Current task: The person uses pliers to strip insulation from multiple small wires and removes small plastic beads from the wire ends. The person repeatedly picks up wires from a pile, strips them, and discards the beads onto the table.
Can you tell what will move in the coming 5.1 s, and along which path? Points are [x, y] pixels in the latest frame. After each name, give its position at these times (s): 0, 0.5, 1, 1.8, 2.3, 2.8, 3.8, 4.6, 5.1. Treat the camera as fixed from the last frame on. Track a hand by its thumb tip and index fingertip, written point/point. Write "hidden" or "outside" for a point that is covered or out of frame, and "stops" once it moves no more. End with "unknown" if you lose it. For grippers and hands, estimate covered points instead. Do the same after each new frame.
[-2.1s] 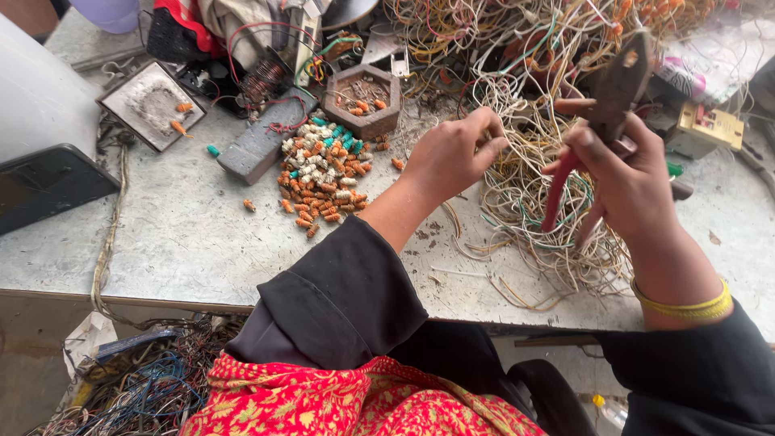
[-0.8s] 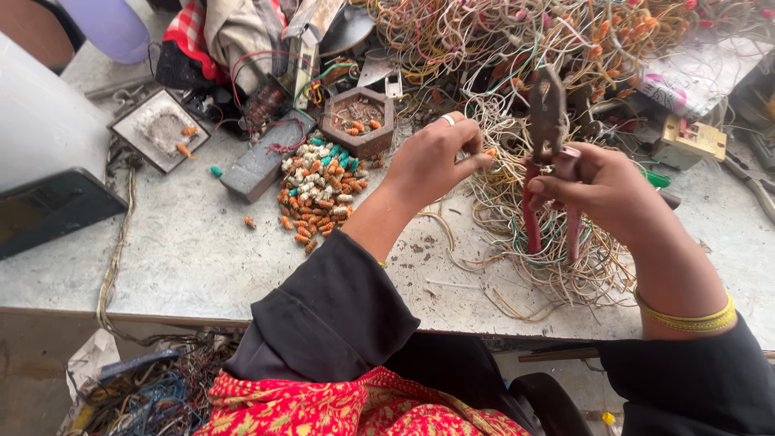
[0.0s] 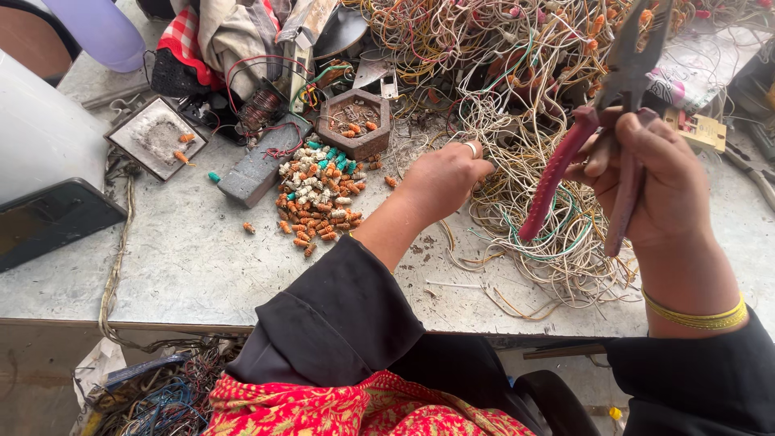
red-handled pliers: [615, 115] [557, 144] [495, 199] [501, 184] [513, 185] [572, 168] [603, 156] [494, 207] [501, 202]
small orange bead on a wire end: [482, 138] [478, 127] [468, 102] [497, 130] [511, 133] hidden hidden hidden hidden
small orange bead on a wire end: hidden hidden hidden hidden hidden hidden hidden [468, 104] [507, 139]
left hand: [469, 175]/[484, 172] [478, 131]/[484, 116] [465, 103]/[464, 90] [494, 135]/[493, 120] [508, 140]/[506, 122] [454, 137]/[456, 131] [468, 163]/[472, 163] [469, 111]/[467, 98] [508, 146]/[509, 128]
right hand: [636, 125]/[600, 133] [571, 145]/[552, 142] [509, 191]/[487, 189] [519, 179]/[491, 175] [512, 192]/[491, 180] [573, 152]/[535, 156] [634, 125]/[575, 130] [498, 199]/[459, 202] [504, 192]/[472, 195]

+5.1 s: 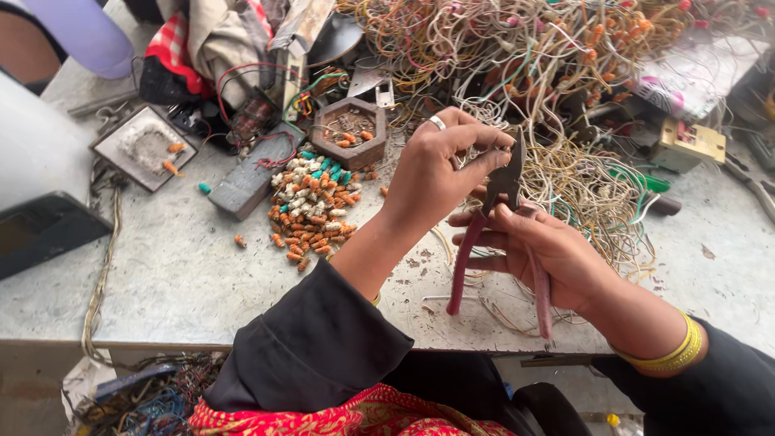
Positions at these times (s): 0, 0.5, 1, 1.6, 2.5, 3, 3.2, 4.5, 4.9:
red-handled pliers: [500, 212] [510, 203] [525, 201] [566, 189] [598, 163] [673, 149] [711, 151] [643, 163] [543, 176]
small orange bead on a wire end: [506, 149] [516, 147] [526, 149] hidden hidden hidden hidden hidden hidden
short white wire with orange bead: hidden hidden hidden hidden hidden hidden hidden [540, 104] [543, 77]
left hand: [507, 156]/[508, 138] [513, 157]/[517, 137] [521, 161]/[528, 140] [384, 161]/[384, 156] [368, 181]/[369, 179] [432, 166]/[435, 162] [459, 154]/[468, 140] [528, 110]/[529, 100] [514, 91]/[523, 63]
right hand: [503, 202]/[470, 204] [513, 200]/[488, 193] [520, 196]/[510, 210] [597, 149]/[550, 156] [627, 138]/[580, 145] [726, 121]/[651, 129] [770, 126]/[685, 130] [677, 129]/[608, 155] [549, 167]/[508, 176]

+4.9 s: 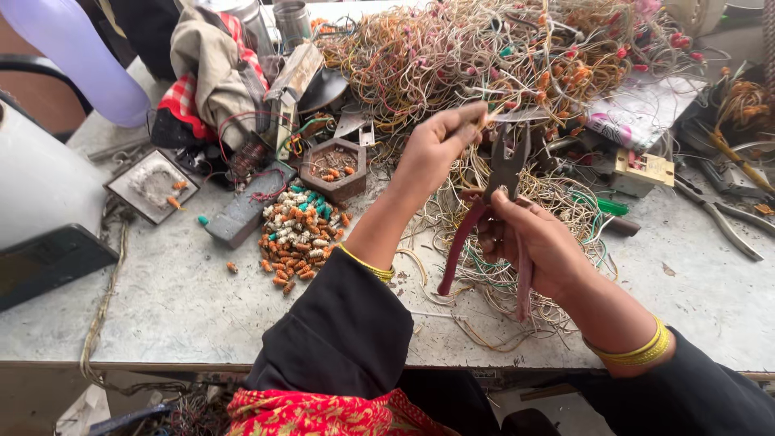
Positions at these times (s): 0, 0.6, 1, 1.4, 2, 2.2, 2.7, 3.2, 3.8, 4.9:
red-handled pliers: [500, 200] [488, 207] [487, 207] [485, 208] [487, 203] [493, 201] [495, 202] [473, 228] [477, 224] [509, 213]
short white wire with orange bead: [499, 117] [462, 120] [482, 121] [499, 124] [485, 150] [482, 154] [450, 147] [425, 141] [456, 141] [502, 166]
left hand: [475, 130]/[482, 106] [448, 141]/[443, 131] [464, 139]/[466, 123] [487, 152]/[496, 132] [488, 155]/[499, 142] [486, 155]/[499, 140] [459, 148]/[460, 138] [429, 143]/[422, 111] [452, 148]/[448, 128] [495, 175]/[494, 161]
right hand: [503, 191]/[472, 201] [486, 203]/[462, 204] [485, 204]/[463, 199] [483, 208]/[467, 200] [480, 199]/[467, 196] [483, 199]/[469, 184] [480, 196]/[460, 194] [466, 226]/[446, 216] [470, 225]/[452, 203] [498, 213]/[490, 196]

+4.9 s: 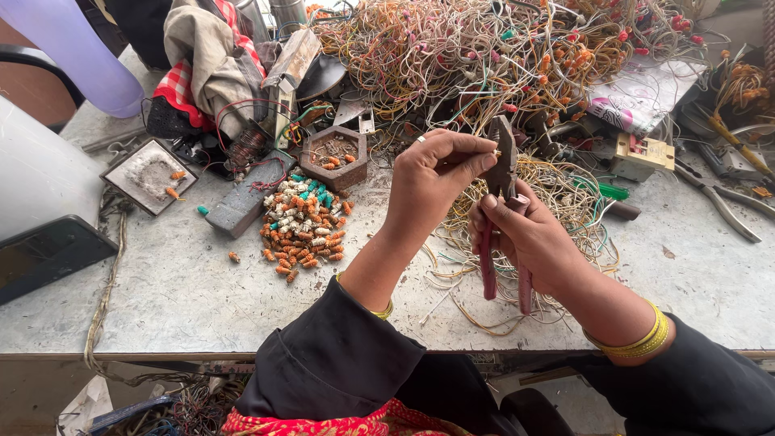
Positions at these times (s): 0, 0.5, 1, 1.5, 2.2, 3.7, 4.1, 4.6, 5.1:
red-handled pliers: [504, 200] [488, 205] [492, 198] [491, 193] [498, 195] [499, 196] [491, 208] stops
short white wire with orange bead: [496, 151] [471, 136] [492, 154] [514, 163] [498, 108] [517, 130] [474, 101] [517, 154] [498, 167]
left hand: [489, 161]/[488, 146] [454, 140]/[458, 127] [460, 140]/[468, 123] [478, 149]/[482, 125] [461, 130]/[457, 120] [473, 147]/[472, 131] [436, 124]/[435, 113] [466, 154]/[462, 139] [484, 169]/[470, 156]
right hand: [492, 199]/[484, 183] [479, 198]/[464, 176] [483, 200]/[479, 177] [487, 201]/[481, 181] [493, 203]/[489, 182] [486, 215]/[485, 185] [475, 226]/[467, 194] [473, 229]/[469, 198] [473, 233]/[472, 200]

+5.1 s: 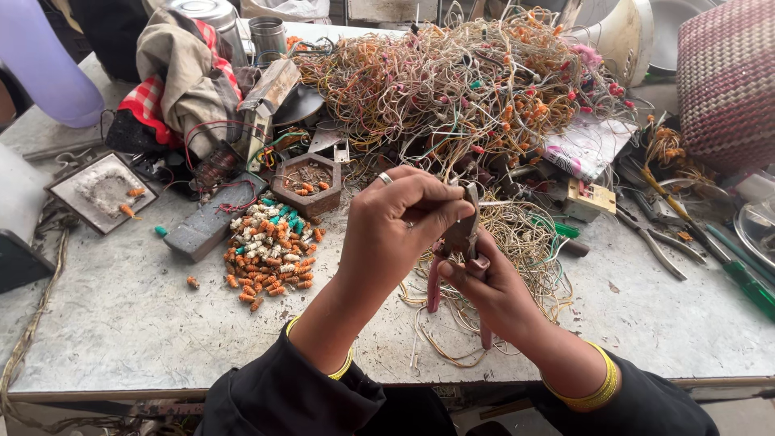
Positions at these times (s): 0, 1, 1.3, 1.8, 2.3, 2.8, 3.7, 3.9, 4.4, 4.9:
red-handled pliers: [460, 248] [462, 250] [464, 247] [457, 243] [458, 243] [454, 237] [415, 211] [420, 211] [420, 216] [424, 212]
short white wire with orange bead: [475, 206] [495, 204] [495, 201] [478, 196] [484, 195] [483, 191] [426, 167] [430, 159] [441, 168] [440, 170]
left hand: [465, 208]/[453, 195] [466, 218]/[464, 197] [474, 225]/[469, 201] [457, 216]/[452, 196] [452, 216]/[446, 196] [442, 212]/[436, 192] [383, 176]/[378, 160] [390, 175]/[388, 161] [401, 184]/[398, 168] [417, 187]/[407, 172]
right hand: [447, 267]/[445, 234] [447, 262]/[438, 249] [436, 266]/[443, 243] [438, 260]/[440, 259] [425, 267]/[430, 282] [428, 260]/[428, 270] [400, 229]/[401, 215] [411, 224]/[410, 221] [407, 232]/[399, 213] [404, 229]/[411, 235]

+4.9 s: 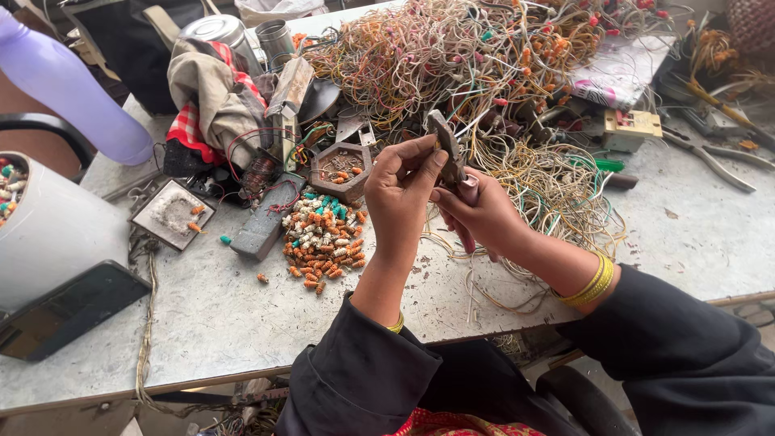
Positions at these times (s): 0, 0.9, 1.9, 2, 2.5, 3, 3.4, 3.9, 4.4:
red-handled pliers: [455, 176] [450, 171] [463, 155] [460, 156] [434, 188] [455, 155] [539, 95] [509, 108] [503, 118]
short white wire with orange bead: [463, 131] [468, 119] [475, 121] [449, 114] hidden hidden hidden hidden hidden
left hand: [441, 153]/[430, 140] [495, 197]/[451, 150] [431, 157]/[414, 135] [417, 152]/[409, 134] [383, 143]/[393, 132] [361, 151]/[361, 133] [266, 375]/[271, 345] [291, 233]/[279, 230] [281, 228]/[277, 228]
right hand: [438, 196]/[447, 201] [434, 200]/[441, 197] [458, 167]/[446, 164] [454, 170]/[433, 171] [445, 202]/[421, 209] [463, 168]/[432, 170] [543, 110]/[518, 114] [513, 122]/[488, 125] [506, 132]/[478, 129]

